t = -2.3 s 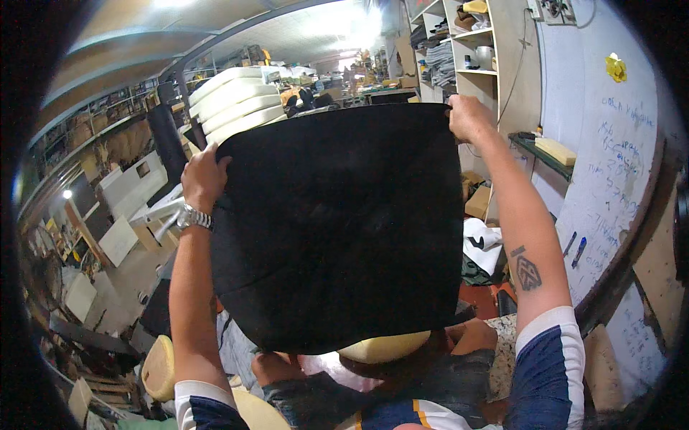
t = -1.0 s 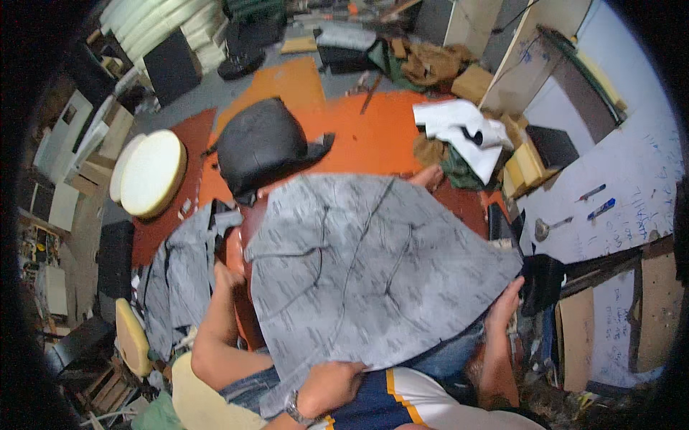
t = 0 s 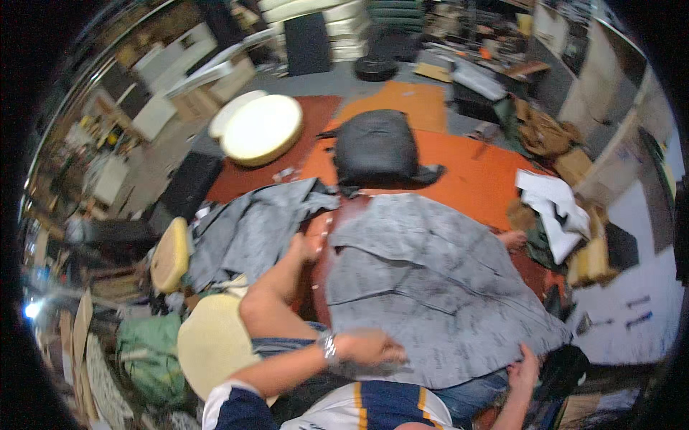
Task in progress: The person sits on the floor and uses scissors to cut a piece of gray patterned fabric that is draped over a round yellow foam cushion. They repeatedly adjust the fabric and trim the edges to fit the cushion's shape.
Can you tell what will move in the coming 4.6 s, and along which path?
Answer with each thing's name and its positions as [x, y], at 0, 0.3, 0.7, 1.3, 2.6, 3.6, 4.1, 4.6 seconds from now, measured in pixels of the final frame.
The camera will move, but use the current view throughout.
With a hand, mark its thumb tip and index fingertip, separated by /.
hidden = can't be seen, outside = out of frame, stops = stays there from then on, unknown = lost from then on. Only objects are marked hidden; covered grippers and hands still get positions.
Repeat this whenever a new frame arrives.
black cover with gray patterned backing: [431, 290] [415, 289] [372, 334] stops
black cover with gray patterned backing: [258, 226] [258, 226] [258, 228] [241, 203] [465, 273] [442, 273] [434, 273] [436, 276]
left hand: [402, 354]/[400, 347] [299, 222]/[295, 221] [292, 226]/[282, 225] [284, 151]/[289, 157] [470, 307]/[457, 307] [466, 373]/[479, 351] [300, 222]/[289, 221] [291, 230]/[288, 228]
right hand: [525, 343]/[523, 347] [534, 345]/[530, 345] [534, 350]/[534, 358] [529, 341]/[527, 342] [520, 353]/[515, 348] [487, 346]/[490, 348] [496, 346]/[507, 337] [511, 345]/[526, 334]

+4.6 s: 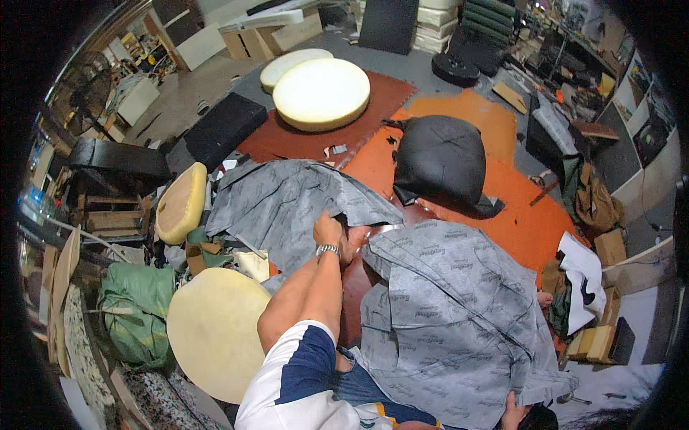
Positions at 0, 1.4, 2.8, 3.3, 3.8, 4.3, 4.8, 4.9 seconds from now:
black cover with gray patterned backing: [415, 371] [140, 208] outside stops
black cover with gray patterned backing: [463, 312] [216, 229] hidden hidden hidden hidden hidden hidden
black cover with gray patterned backing: [296, 204] [130, 138] hidden hidden hidden hidden hidden hidden
black cover with gray patterned backing: hidden hidden [276, 197] [276, 197] [275, 197] [266, 179] [347, 74] [350, 143]
thin pale stick: hidden hidden [280, 233] [276, 244] [281, 237] [287, 231] [294, 223] [294, 223]
left hand: [332, 219]/[327, 214] [101, 223]/[103, 219] [289, 243]/[284, 246] [292, 249]/[287, 255] [287, 224]/[286, 230] [221, 68]/[230, 81] unknown
right hand: [507, 396]/[521, 390] [590, 394]/[587, 372] [534, 396]/[536, 399] [528, 393]/[531, 394] [529, 396]/[533, 397] [518, 328]/[539, 312] [437, 278]/[523, 223] [516, 245]/[562, 215]

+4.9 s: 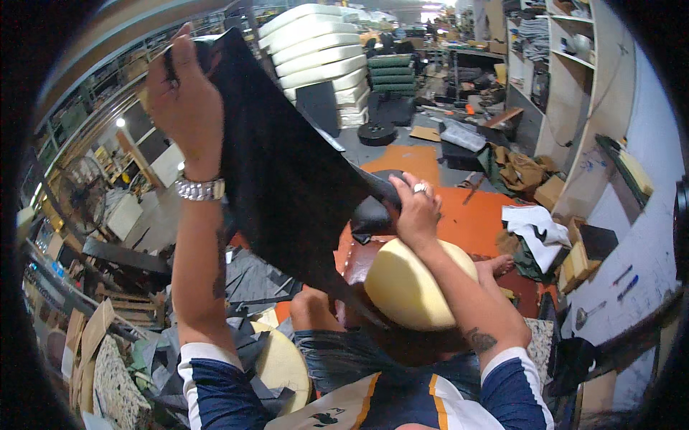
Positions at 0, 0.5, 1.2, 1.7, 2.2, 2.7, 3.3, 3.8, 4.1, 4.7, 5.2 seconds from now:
black cover with gray patterned backing: [291, 183] [395, 164] [435, 161] [437, 173] [399, 206] [505, 260] [503, 300] [506, 284] [479, 222] [429, 258] [423, 266]
left hand: [188, 40]/[192, 32] [210, 71]/[215, 76] [204, 44]/[196, 44] [213, 62]/[211, 67] [252, 53]/[250, 58] [506, 192]/[511, 179] [425, 295]/[422, 304] [448, 243]/[446, 249] [395, 163]/[396, 160] [432, 321]/[431, 315] [437, 330]/[435, 327]
right hand: [389, 204]/[401, 175] [548, 79]/[529, 59] unknown

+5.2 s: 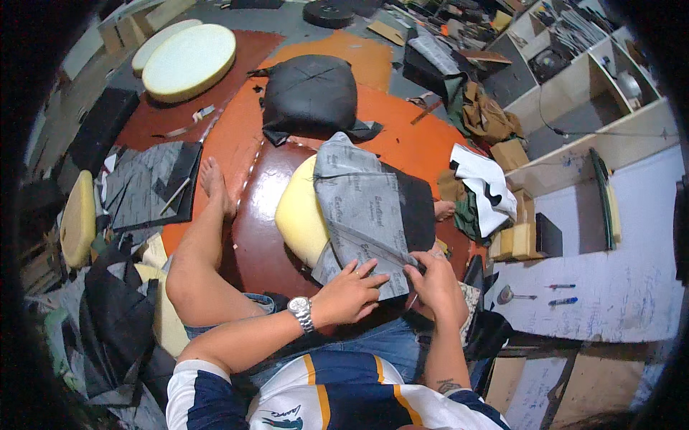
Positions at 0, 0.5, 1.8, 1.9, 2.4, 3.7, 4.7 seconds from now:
black cover with gray patterned backing: [368, 215] [366, 221] [424, 257] [427, 258] [411, 231] [298, 191] [373, 197]
left hand: [373, 302]/[370, 297] [331, 227]/[324, 237] [416, 253]/[400, 224] [429, 260]/[415, 238] [387, 204]/[385, 208] [224, 130]/[225, 127] [338, 239]/[334, 239]
right hand: [408, 269]/[414, 256] [371, 324]/[371, 308] [466, 248]/[460, 236] [474, 251]/[468, 238] [490, 219]/[474, 196] [408, 233]/[413, 227] [345, 280]/[345, 279]

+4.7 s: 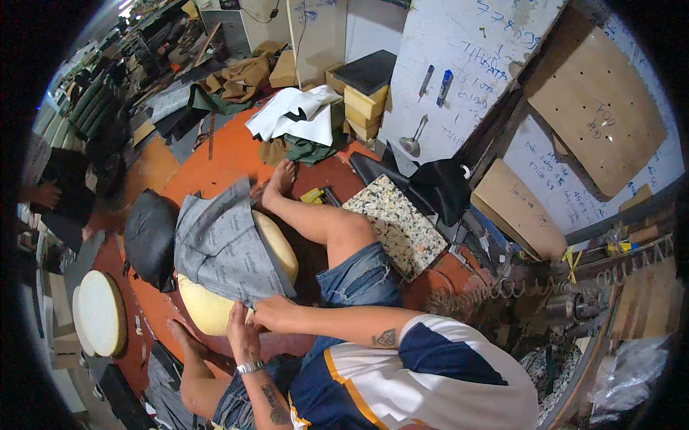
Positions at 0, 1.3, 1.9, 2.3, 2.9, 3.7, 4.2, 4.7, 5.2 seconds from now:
black cover with gray patterned backing: [226, 247] hidden [221, 253] [221, 253] [221, 253] [221, 253] [221, 253] [230, 260] [234, 260]
speckled foam block: [396, 226] [244, 245] [221, 428] [226, 376] stops
metal scissors: hidden hidden hidden hidden hidden hidden [414, 241] [389, 202] [399, 199]
left hand: [229, 304]/[238, 301] [152, 331]/[169, 294] outside [331, 406]/[330, 409] [326, 409]/[335, 419] [172, 426]/[162, 389] [196, 295]/[202, 292] [267, 310]/[276, 315] [282, 313]/[282, 308]
right hand: [258, 319]/[261, 318] [320, 248]/[291, 252] [314, 207]/[313, 204] [321, 195]/[321, 196] [325, 197]/[324, 195] [381, 181]/[377, 182] [406, 251]/[408, 250] [374, 215]/[382, 210] [397, 210]/[393, 207]

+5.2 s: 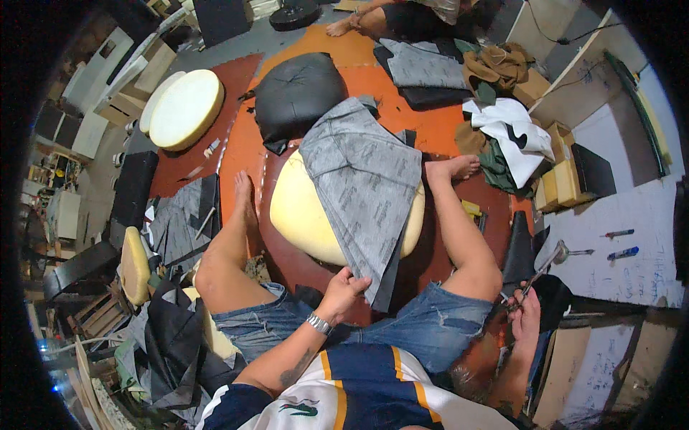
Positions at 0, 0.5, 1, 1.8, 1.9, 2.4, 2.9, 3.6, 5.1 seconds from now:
metal scissors: [527, 288] [414, 338] [400, 323] [395, 318] [394, 317] [388, 312] [381, 301] [381, 302] [372, 299]
left hand: [367, 276]/[369, 270] [373, 288]/[378, 286] [378, 297]/[376, 295] [377, 298]/[376, 297] [377, 298]/[376, 298] [374, 298]/[373, 298] [366, 283]/[368, 294] [364, 293]/[369, 302] [355, 282]/[359, 294]
right hand: [519, 294]/[517, 288] [415, 347]/[410, 359] [395, 330]/[407, 353] [384, 333]/[404, 348] [380, 322]/[396, 341] [375, 322]/[392, 336] [370, 310]/[383, 328] [370, 317]/[388, 328] [355, 297]/[368, 312]

